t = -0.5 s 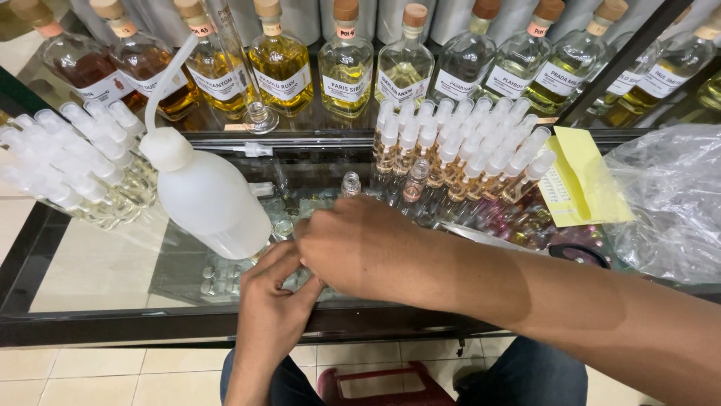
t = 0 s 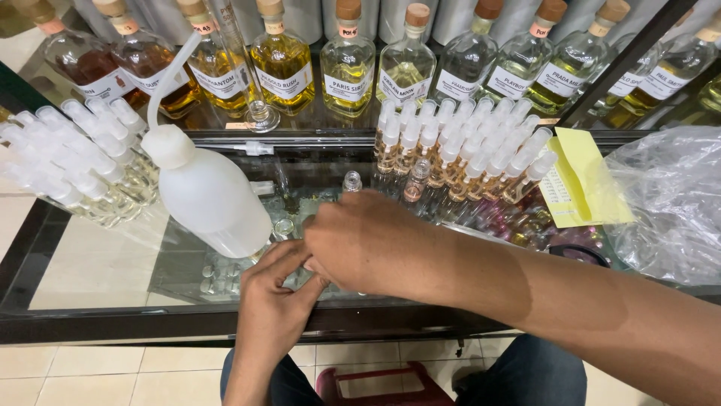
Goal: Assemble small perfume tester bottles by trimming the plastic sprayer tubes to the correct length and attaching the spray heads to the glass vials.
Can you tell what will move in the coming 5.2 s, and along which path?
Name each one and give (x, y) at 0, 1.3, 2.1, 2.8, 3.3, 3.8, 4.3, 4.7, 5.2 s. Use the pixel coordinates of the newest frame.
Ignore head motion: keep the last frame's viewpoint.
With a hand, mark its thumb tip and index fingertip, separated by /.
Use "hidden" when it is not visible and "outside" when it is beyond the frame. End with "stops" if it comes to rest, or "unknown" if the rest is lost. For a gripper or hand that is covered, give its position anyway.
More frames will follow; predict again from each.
small glass vial with white spray head: hidden (295, 255) (292, 261) (291, 262) (295, 261) (297, 238) (303, 241) (304, 238) (302, 244)
white spray head with plastic tube: (256, 148) (256, 148) (256, 148) (256, 148) (256, 148) (256, 148) (256, 148) (256, 148) (268, 136)
left hand: (328, 269)/(329, 255) (311, 283)/(301, 288) (310, 276)/(302, 284) (312, 267)/(305, 277) (311, 268)/(310, 255) (319, 267)/(309, 234) (316, 264)/(304, 233) stops
right hand: (317, 267)/(339, 266) (296, 269)/(306, 257) (285, 274)/(303, 265) (290, 274)/(298, 267) (296, 272)/(287, 250) (416, 237)/(406, 198) (490, 196)/(472, 170) (264, 156)/(268, 141) (258, 154)/(253, 156)

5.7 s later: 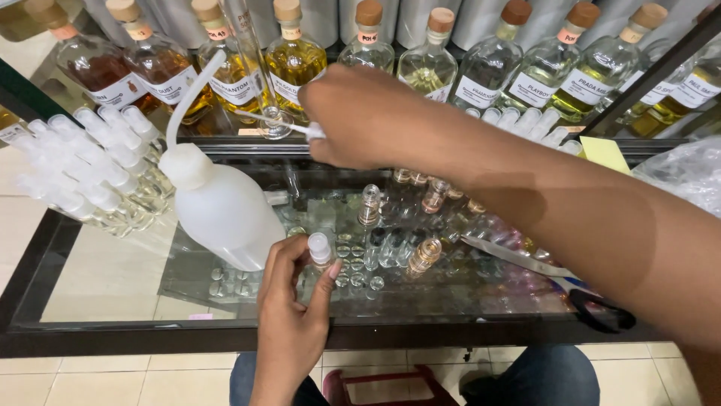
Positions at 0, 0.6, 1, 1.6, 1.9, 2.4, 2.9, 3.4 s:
white spray head with plastic tube: (309, 131) (582, 256) (525, 325) (526, 360) (489, 354) (495, 309) (506, 303) (527, 305)
black-handled scissors: (554, 274) (554, 274) (554, 274) (554, 274) (554, 274) (604, 300) (601, 302) (638, 393)
left hand: (333, 267)/(323, 244) (331, 269)/(303, 236) (410, 382)/(408, 353) (506, 324)/(511, 321) (475, 323)/(484, 337) (475, 311)/(481, 322) (484, 310)/(485, 327) (501, 312)/(501, 329)
right hand: (328, 145)/(332, 137) (567, 278)/(566, 246) (513, 340)/(503, 318) (504, 364)/(488, 341) (592, 310)/(591, 275) (600, 326)/(600, 288) (599, 338)/(597, 301) outside/(585, 395)

